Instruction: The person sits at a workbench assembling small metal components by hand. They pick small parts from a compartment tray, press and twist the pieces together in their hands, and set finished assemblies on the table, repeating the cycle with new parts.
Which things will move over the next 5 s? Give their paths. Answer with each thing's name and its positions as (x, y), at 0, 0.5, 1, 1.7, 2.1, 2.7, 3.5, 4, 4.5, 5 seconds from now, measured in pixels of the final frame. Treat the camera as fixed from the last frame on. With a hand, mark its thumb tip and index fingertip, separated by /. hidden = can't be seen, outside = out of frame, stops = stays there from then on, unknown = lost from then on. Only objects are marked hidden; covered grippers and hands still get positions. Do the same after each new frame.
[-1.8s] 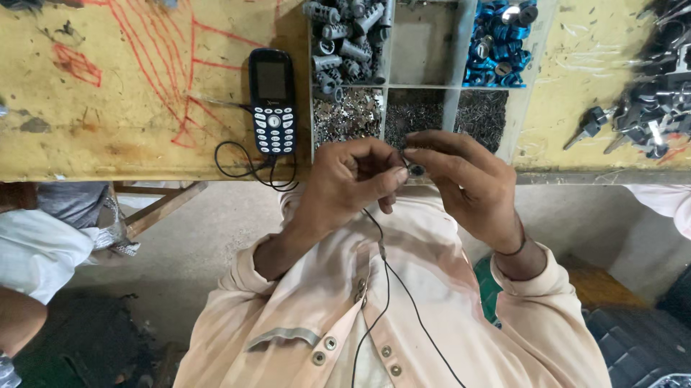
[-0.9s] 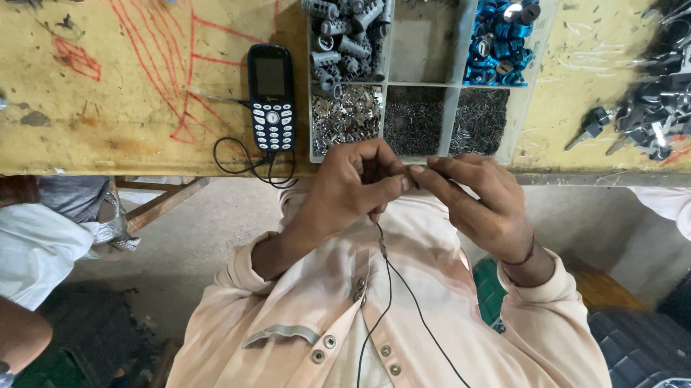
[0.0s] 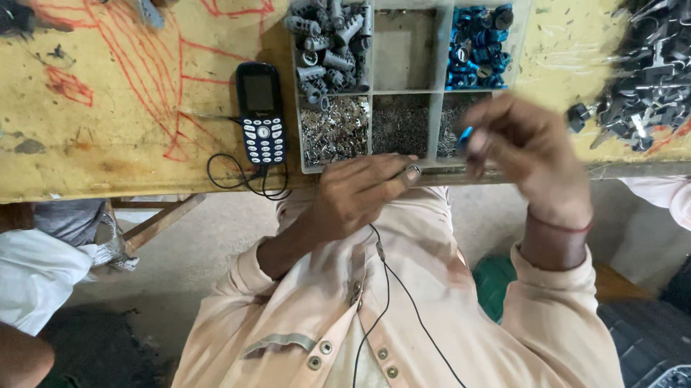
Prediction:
grey lock cylinder: (411, 172) (407, 177) (389, 180) (395, 186) (391, 179) (453, 136) (563, 61) stops
blue lock cap: (465, 137) (433, 158) (398, 183) (403, 188) (399, 180) (456, 141) (555, 74) stops
pair of black-headed keys: (578, 116) (578, 116) (584, 124) (529, 96) (568, 103) (437, 202) (548, 99) stops
left hand: (397, 186)/(408, 177) (404, 198)/(410, 173) (397, 189)/(401, 170) (402, 199)/(405, 174) (394, 185)/(405, 166) (400, 207)/(407, 182) (332, 148)/(326, 150) (328, 152)/(326, 138) (387, 159)/(391, 144) (395, 158)/(399, 142)
right hand: (467, 133)/(464, 122) (402, 188)/(412, 158) (608, 122)/(609, 120) (512, 98)/(535, 80) (568, 105)/(584, 92) (440, 209)/(413, 176) (434, 139)/(431, 126) (385, 144)/(396, 137) (423, 145)/(417, 146) (416, 153)/(405, 158)

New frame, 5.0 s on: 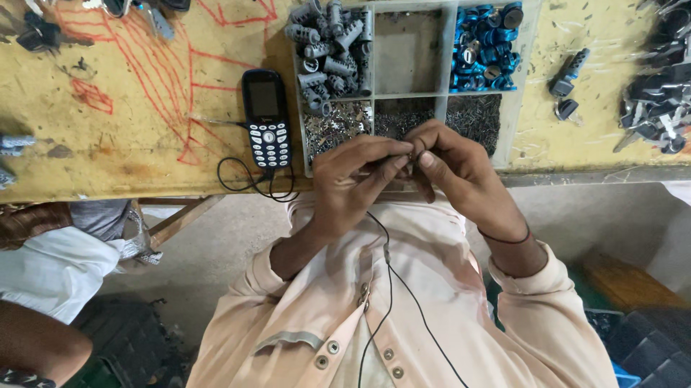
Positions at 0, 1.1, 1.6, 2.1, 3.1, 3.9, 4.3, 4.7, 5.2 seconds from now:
left hand: (401, 161)/(405, 145) (387, 169)/(392, 158) (402, 180)/(405, 169) (404, 179)/(403, 169) (397, 172)/(405, 163) (398, 174)/(401, 164) (402, 188)/(403, 171) (378, 197)/(384, 191) (384, 186)/(391, 180)
right hand: (422, 156)/(412, 160) (419, 158)/(418, 145) (416, 169)/(420, 148) (466, 146)/(474, 137) (418, 172)/(424, 164) (418, 166)/(425, 160) (420, 179)/(420, 174) (357, 129)/(367, 104) (415, 179)/(403, 161)

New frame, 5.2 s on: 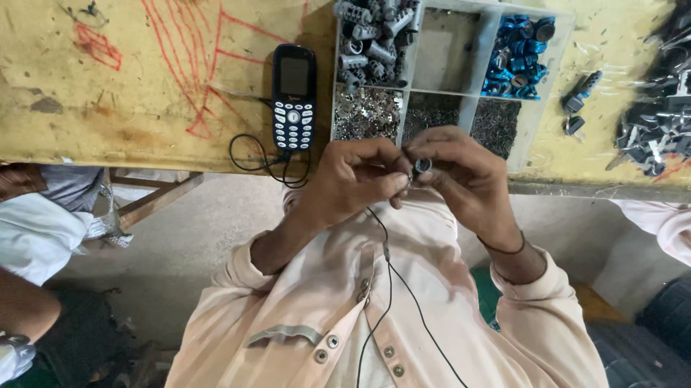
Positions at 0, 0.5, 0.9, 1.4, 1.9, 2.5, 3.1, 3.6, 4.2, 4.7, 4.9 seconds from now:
grey lock cylinder: (592, 81) (592, 81) (592, 81) (592, 81) (592, 81) (592, 81) (592, 81) (577, 84) (426, 143) hidden hidden
blue lock cap: (583, 93) (583, 93) (583, 93) (583, 93) (583, 93) (583, 93) (583, 93) (576, 97) (430, 149) hidden hidden
pair of black-headed keys: (573, 114) (573, 114) (573, 114) (573, 114) (573, 114) (573, 114) (573, 114) (584, 123) (438, 166) hidden hidden
grey lock cylinder: (422, 166) (416, 177) (420, 165) (423, 181) (428, 173) (435, 169) (427, 184) (424, 174) (425, 187) hidden hidden
blue lock cap: hidden hidden hidden hidden hidden (456, 168) (436, 183) (433, 174) (436, 189) hidden hidden
left hand: (399, 180)/(405, 176) (409, 188)/(407, 182) (417, 182)/(414, 166) (413, 188)/(418, 176) (420, 178)/(422, 167) (419, 185)/(433, 172) (424, 194)/(439, 167) (422, 178)/(440, 159) (429, 201)/(427, 181) (354, 133)/(353, 129) (354, 146)/(352, 142)
right hand: (425, 178)/(418, 158) (448, 187)/(426, 173) (444, 181)/(431, 157) (517, 48)/(525, 52) (496, 80)/(507, 70) (461, 182)/(460, 152) (432, 187)/(444, 162) (575, 137)/(605, 124) (423, 224)/(444, 174) (422, 145)/(432, 132) (414, 148)/(425, 135)

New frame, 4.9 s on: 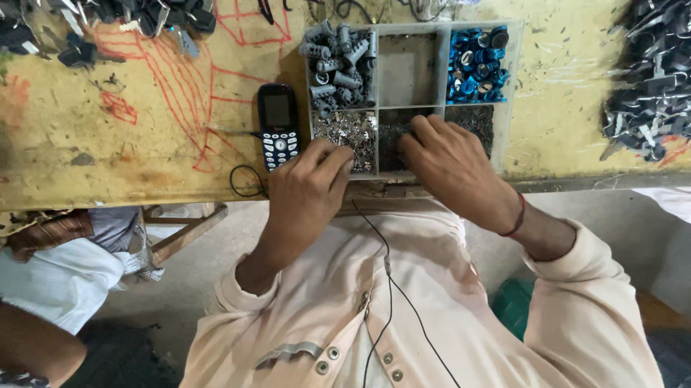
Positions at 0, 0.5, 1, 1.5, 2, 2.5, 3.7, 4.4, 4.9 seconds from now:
left hand: (346, 165)/(343, 162) (347, 159)/(351, 150) (343, 159)/(339, 157) (375, 173)/(364, 171) (404, 178)/(408, 165) (403, 182)/(405, 173) (409, 197)/(414, 189) (400, 186)/(405, 179) (404, 194)/(408, 185)
right hand: (404, 160)/(412, 148) (421, 149)/(421, 138) (423, 152)/(427, 145) (417, 170)/(417, 166) (422, 175)/(416, 175) (417, 179)/(419, 173) (422, 207)/(427, 198) (424, 195)/(430, 184) (423, 195)/(427, 182)

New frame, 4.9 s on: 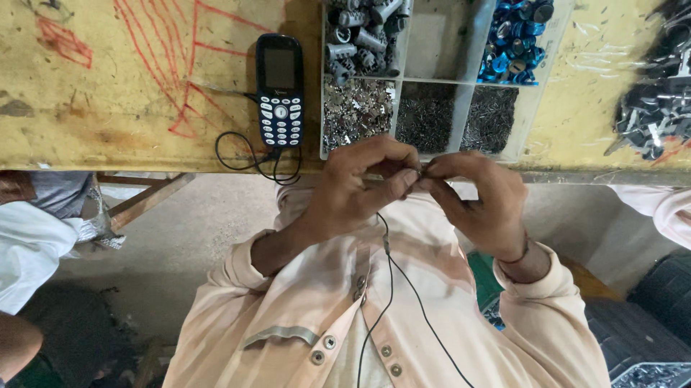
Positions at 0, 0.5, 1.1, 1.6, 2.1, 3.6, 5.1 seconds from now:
grey lock cylinder: hidden hidden (413, 156) (414, 172) (429, 171) (392, 146) (398, 164)
blue lock cap: hidden hidden hidden hidden hidden (402, 146) (407, 166)
left hand: (412, 178)/(416, 168) (390, 188)/(396, 182) (402, 168)/(395, 167) (408, 180)/(396, 176) (417, 182)/(419, 170) (395, 154)/(400, 134) (400, 173)/(407, 154)
right hand: (428, 179)/(435, 165) (383, 122)/(391, 89) (425, 164)/(419, 146) (430, 174)/(426, 166) (435, 148)/(440, 130) (588, 37)/outside (617, 67)/(623, 73)

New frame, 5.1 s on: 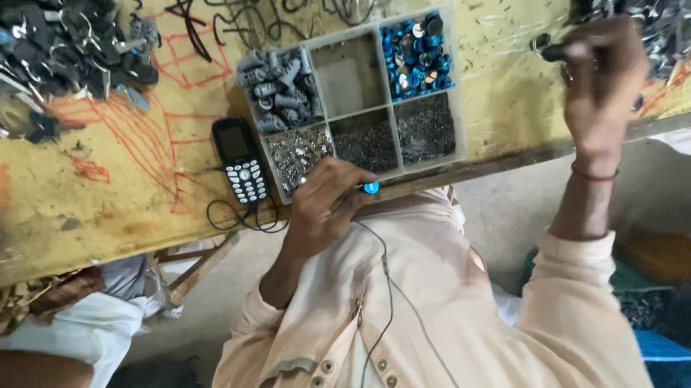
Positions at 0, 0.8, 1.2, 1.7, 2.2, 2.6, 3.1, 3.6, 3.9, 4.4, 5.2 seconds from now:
grey lock cylinder: (363, 188) (373, 184) hidden hidden hidden (492, 60) stops
blue lock cap: (371, 188) (381, 185) hidden hidden hidden (495, 73) stops
pair of black-headed keys: (553, 51) (396, 176) (434, 143) (480, 102) (528, 59) (505, 92) stops
left hand: (373, 194)/(371, 176) (367, 196)/(375, 170) (374, 202)/(378, 188) (399, 221)/(393, 206) (333, 165)/(329, 145) (310, 167)/(303, 167) (340, 177)/(335, 168) (382, 161)/(390, 146) (388, 163)/(393, 153) (385, 178)/(391, 166) (388, 163)/(386, 140)
right hand: (561, 35)/(572, 38) (401, 178)/(397, 156) (424, 206)/(376, 165) (421, 212)/(385, 191) (498, 89)/(528, 37) (369, 163)/(369, 151) (380, 158)/(381, 144) (404, 153)/(396, 152) (402, 154)/(395, 158) (400, 172)/(392, 173) (410, 145)/(410, 140)

